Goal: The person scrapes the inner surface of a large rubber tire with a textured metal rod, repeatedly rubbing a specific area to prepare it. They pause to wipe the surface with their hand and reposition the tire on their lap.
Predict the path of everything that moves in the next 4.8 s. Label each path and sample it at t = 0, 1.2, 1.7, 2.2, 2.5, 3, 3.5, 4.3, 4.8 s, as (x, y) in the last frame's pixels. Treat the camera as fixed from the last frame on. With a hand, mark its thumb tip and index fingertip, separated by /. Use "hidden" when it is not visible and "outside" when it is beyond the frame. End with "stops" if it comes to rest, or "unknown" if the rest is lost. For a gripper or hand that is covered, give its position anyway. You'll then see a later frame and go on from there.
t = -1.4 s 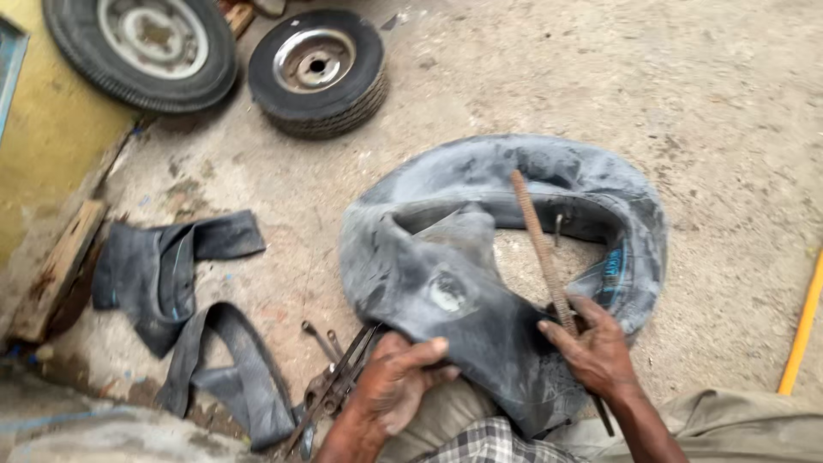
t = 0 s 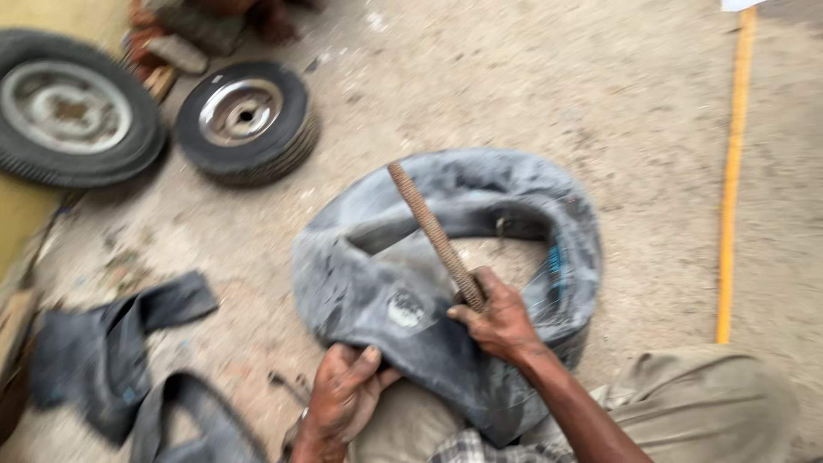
large gray rubber inner tube: (431, 277) (435, 245) (427, 273) (433, 274) (425, 282) (478, 294) (471, 299) (475, 288) (468, 243)
long rusty metal rasp: (463, 283) (581, 255) (630, 316) (587, 339) stops
left hand: (366, 348)/(378, 333) (440, 250)/(417, 230) (423, 268)/(410, 253) (391, 276)/(377, 277) (372, 294)/(359, 296) (427, 323)/(414, 316) (450, 306)/(424, 294) (441, 310)/(437, 312) (407, 211)/(430, 208)
right hand: (452, 312)/(466, 292) (550, 285)/(558, 285) (599, 294)/(632, 310) (453, 311)/(480, 274) (436, 321)/(444, 292) (512, 293)/(512, 280) (486, 338)/(505, 293) (481, 300)/(495, 283) (487, 346)/(485, 334)

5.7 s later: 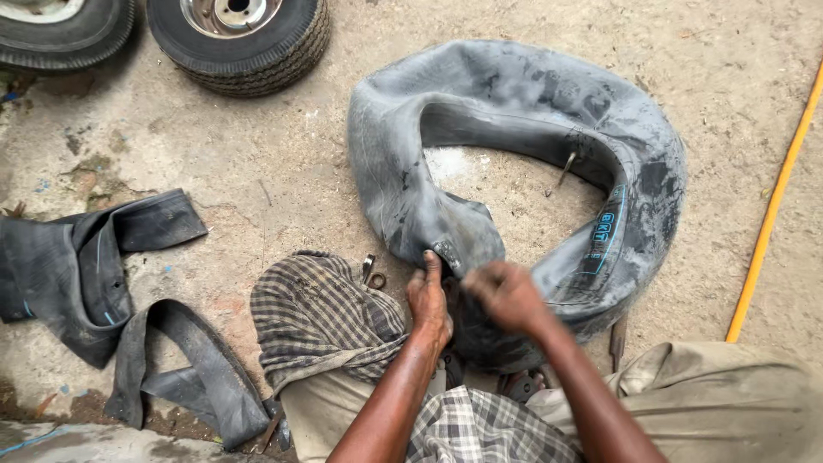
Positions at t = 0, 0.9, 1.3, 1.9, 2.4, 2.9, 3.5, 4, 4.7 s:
large gray rubber inner tube: (489, 225) (521, 179) (522, 187) (519, 223) (517, 227) (518, 231) (522, 221) (542, 185) (528, 219)
left hand: (426, 244)/(443, 256) (415, 232)/(424, 260) (435, 276)/(422, 243) (453, 309)/(451, 289) (420, 298)/(425, 307) (401, 268)/(407, 278) (390, 241)/(415, 245) (425, 180)/(450, 180) (417, 292)/(442, 263)
right hand: (456, 269)/(461, 266) (550, 137)/(549, 167) (547, 145)/(554, 176) (503, 215)/(489, 214) (500, 214)/(484, 208) (504, 232)/(490, 226) (503, 197)/(494, 198) (502, 252)/(548, 204) (529, 358)/(530, 305)

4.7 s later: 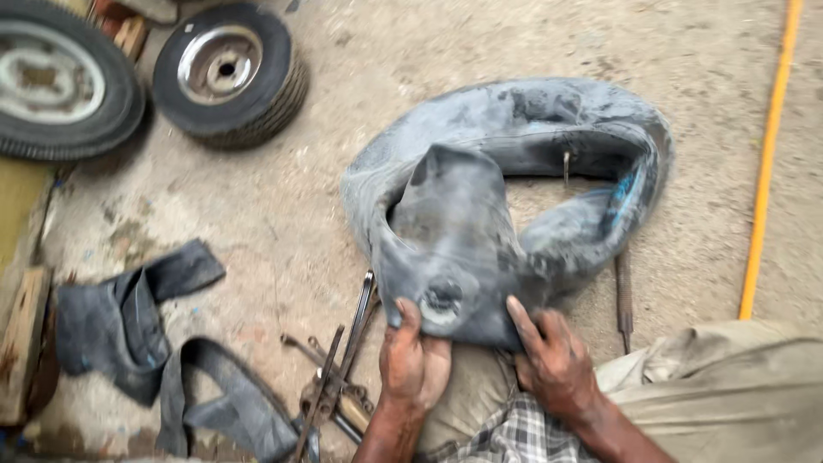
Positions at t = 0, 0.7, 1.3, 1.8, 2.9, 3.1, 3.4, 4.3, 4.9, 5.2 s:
large gray rubber inner tube: (495, 212) (465, 226) (490, 213) (482, 216) (462, 223) (469, 218) (456, 223) (453, 219) (462, 221) (454, 221)
long rusty metal rasp: (624, 293) (624, 293) (617, 301) (705, 302) (547, 298) (459, 287) (519, 271) (404, 281) (375, 285) (532, 293)
left hand: (397, 295)/(420, 266) (391, 326)/(397, 304) (448, 342)/(437, 306) (449, 335)/(423, 291) (455, 344)/(456, 325) (450, 341)/(449, 313) (456, 343)/(447, 300) (443, 336)/(441, 303) stops
right hand: (527, 346)/(514, 293) (671, 227)/(679, 227) (592, 294)/(627, 295) (682, 317)/(664, 312) (575, 333)/(567, 290) (525, 329)/(512, 295) (564, 303)/(555, 281) (486, 306)/(468, 274) (460, 299)/(443, 270) (562, 326)/(540, 294)

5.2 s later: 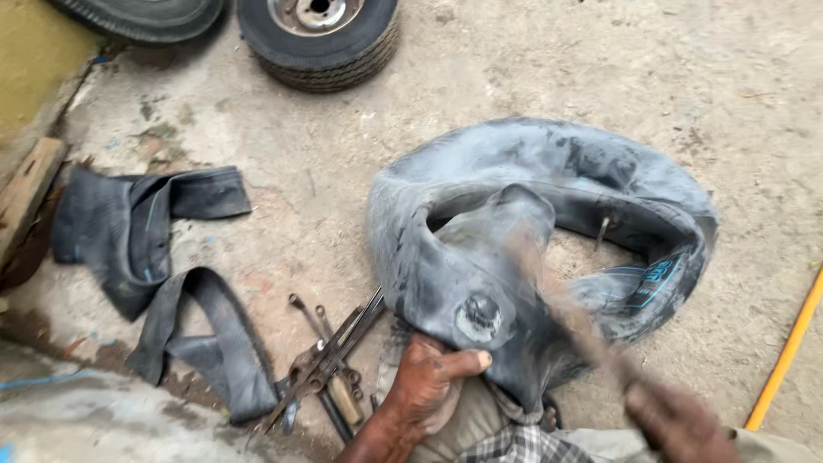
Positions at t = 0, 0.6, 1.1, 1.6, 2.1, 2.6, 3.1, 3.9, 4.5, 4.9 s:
long rusty metal rasp: (598, 347) (580, 365) (588, 346) (587, 310) (551, 254) (568, 363) (421, 288) (563, 356) (506, 309) (571, 347)
left hand: (483, 359)/(482, 317) (485, 363)/(486, 322) (486, 360)/(489, 321) (488, 363)/(487, 314) (480, 348)/(479, 313) (480, 371)/(472, 316) (477, 361)/(457, 296) (481, 355)/(472, 307) (476, 354)/(463, 302) (476, 350)/(470, 306)
right hand: (601, 385)/(585, 345) (605, 376)/(594, 327) (612, 374)/(600, 338) (585, 363)/(568, 323) (570, 301)/(560, 265) (606, 409)/(593, 362) (521, 332)/(499, 290) (600, 369)/(580, 321) (554, 355)/(533, 313) (597, 350)/(581, 302)

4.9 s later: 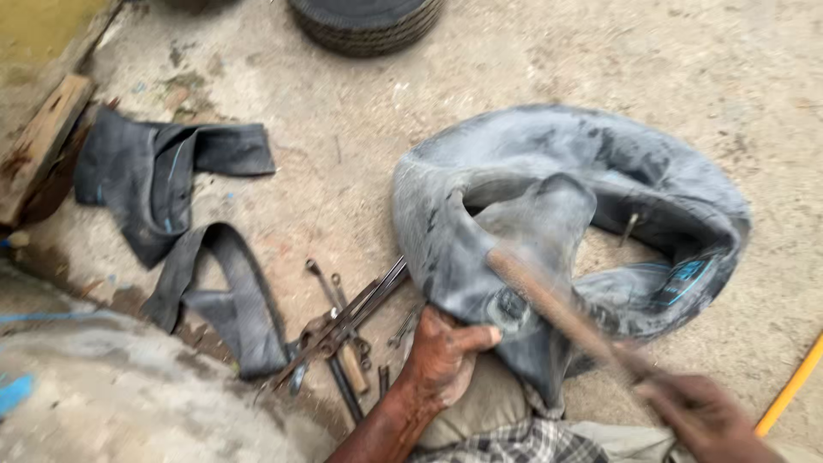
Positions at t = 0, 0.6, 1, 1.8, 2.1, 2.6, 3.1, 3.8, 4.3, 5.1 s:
long rusty metal rasp: (594, 341) (577, 344) (599, 296) (443, 275) (605, 309) (595, 286) (596, 275) (510, 292) (554, 352) (459, 228)
left hand: (499, 334)/(496, 289) (500, 339)/(492, 280) (493, 327)/(483, 281) (496, 328)/(496, 301) (495, 331)/(491, 293) (494, 327)/(490, 299) (492, 333)/(493, 299) (496, 332)/(492, 285) (497, 338)/(487, 279) (491, 336)/(483, 277)
right hand: (621, 346)/(609, 298) (608, 378)/(593, 330) (626, 334)/(618, 288) (525, 311)/(506, 279) (631, 335)/(627, 296) (613, 322)/(594, 283) (618, 313)/(602, 278) (550, 332)/(535, 286) (585, 391)/(578, 342) (540, 298)/(525, 260)

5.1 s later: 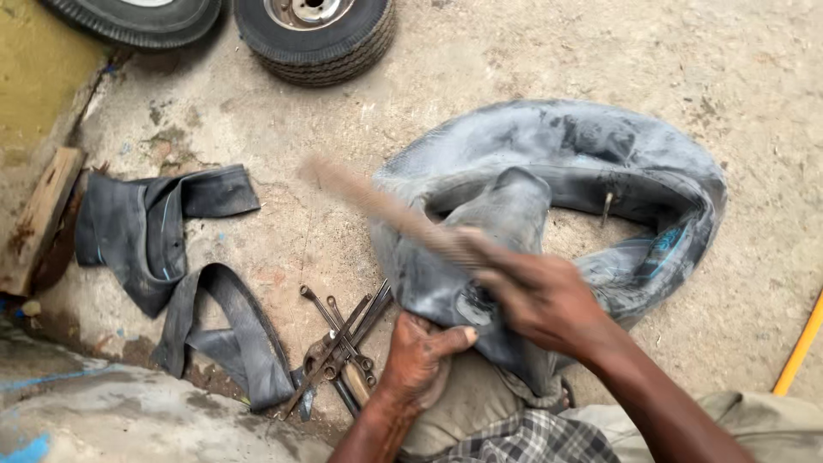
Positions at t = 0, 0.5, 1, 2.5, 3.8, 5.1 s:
long rusty metal rasp: (431, 234) (428, 244) (426, 247) (429, 256) (514, 221) (532, 342)
left hand: (471, 335)/(458, 278) (466, 334)/(455, 284) (468, 330)/(458, 274) (479, 328)/(468, 282) (467, 326)/(463, 291) (484, 330)/(471, 318)
right hand: (519, 290)/(499, 255) (507, 288)/(492, 250) (513, 292)/(500, 258) (506, 301)/(489, 261) (560, 288)/(550, 246) (564, 388)/(555, 340)

